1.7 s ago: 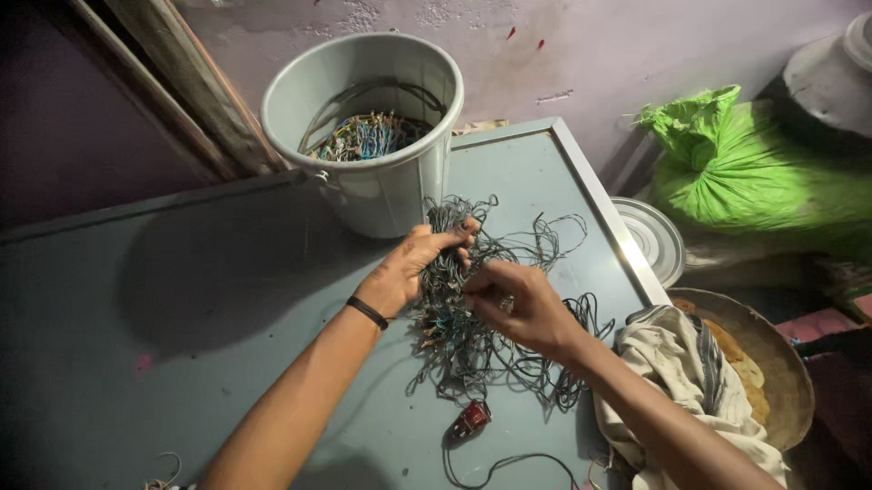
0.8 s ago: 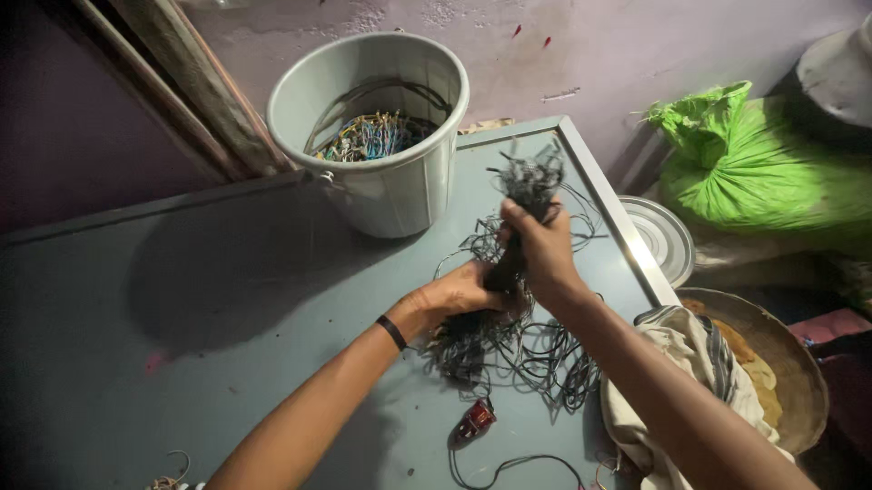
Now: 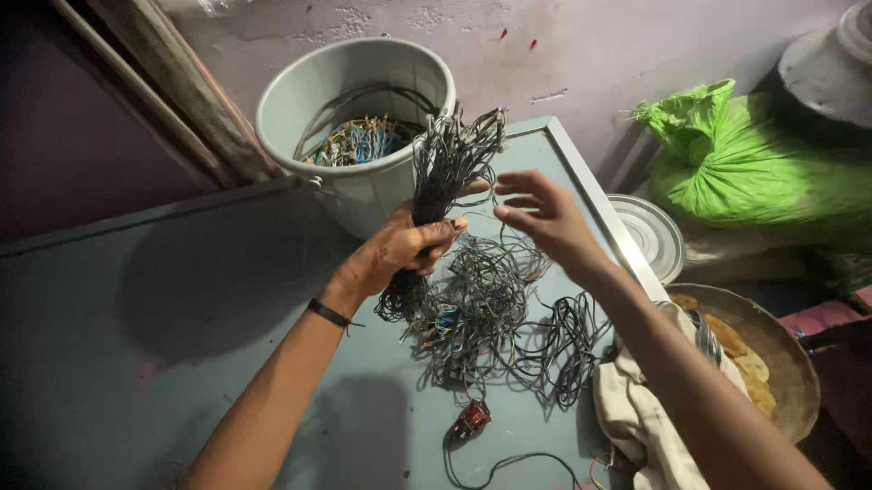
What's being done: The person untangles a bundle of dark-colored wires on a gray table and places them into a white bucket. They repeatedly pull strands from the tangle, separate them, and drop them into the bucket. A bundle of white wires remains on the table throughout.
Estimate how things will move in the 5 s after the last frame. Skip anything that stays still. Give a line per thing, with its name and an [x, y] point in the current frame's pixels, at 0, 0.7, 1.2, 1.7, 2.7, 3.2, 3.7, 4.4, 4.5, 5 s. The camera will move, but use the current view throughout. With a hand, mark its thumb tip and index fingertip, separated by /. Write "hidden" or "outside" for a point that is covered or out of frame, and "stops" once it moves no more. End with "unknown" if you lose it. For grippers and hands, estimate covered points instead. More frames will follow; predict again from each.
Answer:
bundle of dark wires: [433, 207] [448, 218] [442, 202] [450, 187] [513, 228] [504, 222] [501, 197] [481, 193] [483, 192] [492, 224]
left hand: [461, 226]/[479, 188] [477, 219]/[481, 228] [462, 196]/[472, 210] [477, 185]/[484, 183] [507, 178]/[552, 194] [519, 191]/[529, 189] [528, 165]/[540, 170] [516, 172]/[519, 189] [516, 177]/[519, 191] [532, 215]/[520, 227]
right hand: [498, 209]/[498, 183] [486, 204]/[481, 204] [486, 220]/[471, 232] [450, 256]/[449, 255] [506, 236]/[498, 241] [494, 253]/[491, 260] [507, 261]/[491, 252] [507, 277]/[507, 288] [506, 278]/[503, 286] [517, 256]/[524, 247]

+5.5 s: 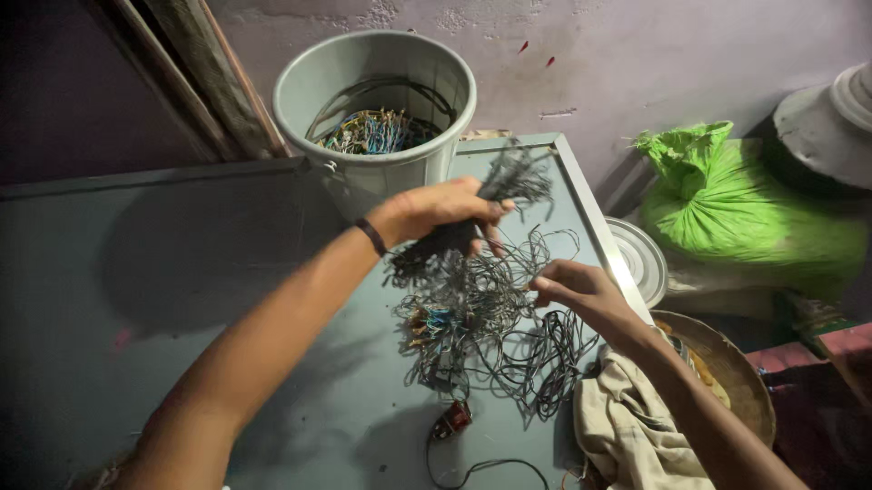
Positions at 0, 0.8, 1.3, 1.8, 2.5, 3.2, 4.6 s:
bundle of dark wires: [474, 215] [484, 211] [484, 216] [483, 234] [502, 217] [521, 223] [522, 237]
left hand: [507, 210]/[503, 224] [525, 215]/[499, 228] [511, 225]/[500, 244] [522, 225]/[503, 238] [529, 215]/[536, 212] [547, 225]/[545, 223] [555, 244]/[549, 240]
right hand: [539, 279]/[534, 291] [541, 241]/[534, 251] [536, 267]/[529, 262] [563, 228]/[557, 220] [577, 247]/[570, 219] [576, 214]/[579, 206] [593, 223]/[595, 219]

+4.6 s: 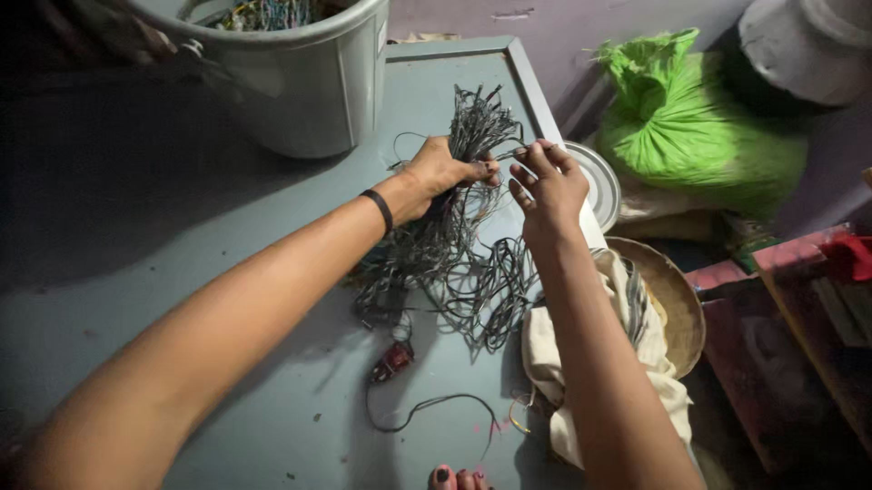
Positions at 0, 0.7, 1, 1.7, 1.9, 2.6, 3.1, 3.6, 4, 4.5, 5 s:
bundle of dark wires: [461, 163] [468, 166] [473, 162] [471, 191] [465, 186] [444, 179] [433, 173] [364, 124] [361, 130] [367, 129] [415, 127]
loose tangle of dark wires: [447, 279] [447, 279] [447, 279] [447, 279] [447, 279] [447, 279] [447, 279] [415, 275] [419, 270] [421, 269] [430, 281]
left hand: [495, 170]/[490, 165] [500, 164]/[495, 170] [506, 167]/[502, 172] [498, 195]/[497, 190] [494, 188]/[490, 183] [468, 170]/[472, 180] [458, 159]/[463, 167] [374, 94]/[392, 106] [368, 100]/[382, 105] [392, 104]/[392, 122] [445, 117]/[443, 137]
right hand: [536, 145]/[539, 141] [541, 143]/[547, 140] [539, 140]/[539, 138] [534, 149]/[529, 147] [534, 150]/[526, 148] [523, 154]/[511, 153] [472, 187]/[460, 190] [446, 228]/[441, 230] [456, 230]/[457, 250] [475, 244]/[466, 243] [439, 180]/[440, 175]

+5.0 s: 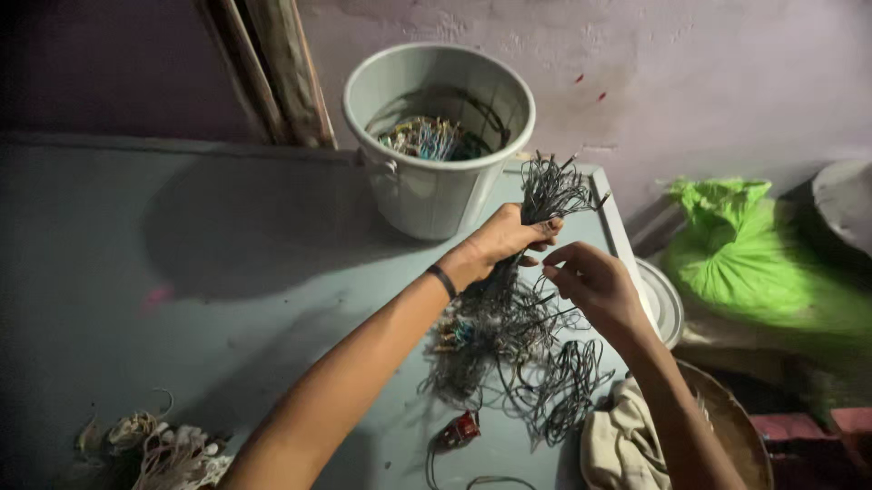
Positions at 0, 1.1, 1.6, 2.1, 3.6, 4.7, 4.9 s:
bundle of dark wires: [531, 225] [526, 191] [534, 226] [543, 230] [512, 224] [515, 241] [514, 241]
left hand: [562, 224]/[553, 237] [566, 184]/[552, 186] [563, 237]/[555, 234] [569, 244]/[565, 238] [545, 226]/[540, 232] [538, 249]/[540, 254] [544, 247]/[550, 248]
right hand: [547, 275]/[547, 270] [566, 264]/[566, 259] [583, 249]/[584, 245] [590, 243]/[586, 238] [554, 250]/[559, 253] [577, 241]/[579, 239] [583, 236]/[580, 231]

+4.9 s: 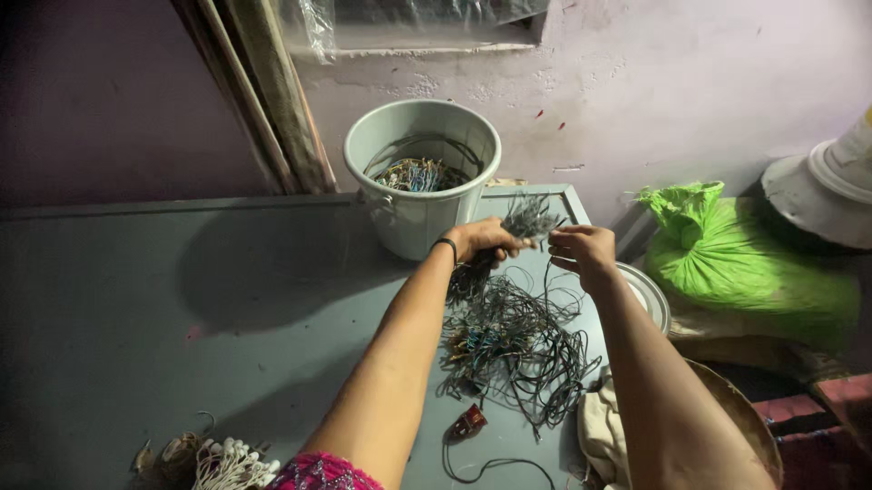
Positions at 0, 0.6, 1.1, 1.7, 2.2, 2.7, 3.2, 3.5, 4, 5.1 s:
bundle of dark wires: [499, 245] [491, 224] [466, 215] [519, 234] [516, 234] [508, 183] [499, 166] [469, 169] [486, 169] [470, 161]
left hand: [525, 247]/[530, 248] [521, 215]/[526, 220] [490, 202]/[493, 210] [541, 240]/[539, 239] [538, 233]/[545, 233] [526, 164]/[533, 172] [515, 148]/[522, 152] [484, 140]/[488, 150] [500, 138]/[508, 148] [496, 150]/[503, 154]
right hand: [556, 234]/[554, 231] [538, 252]/[553, 226] [553, 225]/[550, 229] [563, 207]/[561, 210] [553, 204]/[554, 201] [532, 236]/[521, 233] [532, 270]/[529, 268] [557, 265]/[557, 266] [533, 272]/[528, 256] [518, 254]/[514, 263]

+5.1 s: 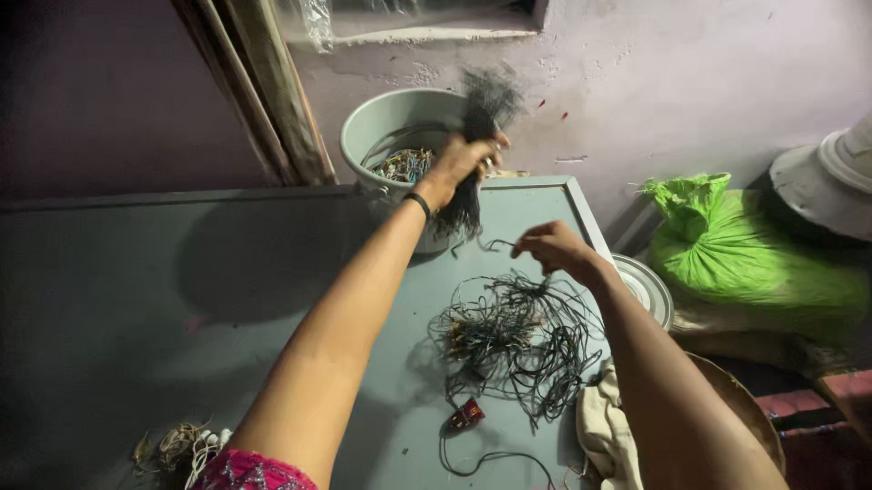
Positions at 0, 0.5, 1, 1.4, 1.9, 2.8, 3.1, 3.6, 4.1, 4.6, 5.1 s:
bundle of dark wires: [473, 152] [495, 192] [460, 157] [437, 180] [463, 189] [482, 211] [488, 205] [491, 203] [482, 166] [461, 127] [486, 122]
loose tangle of dark wires: [515, 340] [515, 336] [517, 338] [513, 331] [513, 331] [513, 331] [513, 331] [513, 331] [506, 326] [506, 290] [500, 298]
left hand: [499, 141]/[506, 146] [517, 195]/[504, 203] [488, 144]/[474, 155] [456, 175]/[450, 186] [486, 190]/[486, 188] [515, 218]/[505, 222] [515, 202]/[511, 206] [520, 205]/[515, 204] [515, 158]/[507, 171] [494, 113]/[488, 128] [524, 120]/[512, 138]
right hand: [520, 247]/[516, 256] [505, 217]/[500, 230] [532, 277]/[530, 275] [548, 218]/[541, 235] [492, 213]/[497, 230] [530, 201]/[538, 191] [531, 195]/[541, 185] [533, 200]/[528, 203] [522, 266]/[523, 262] [607, 225]/[597, 221] [515, 243]/[510, 218]

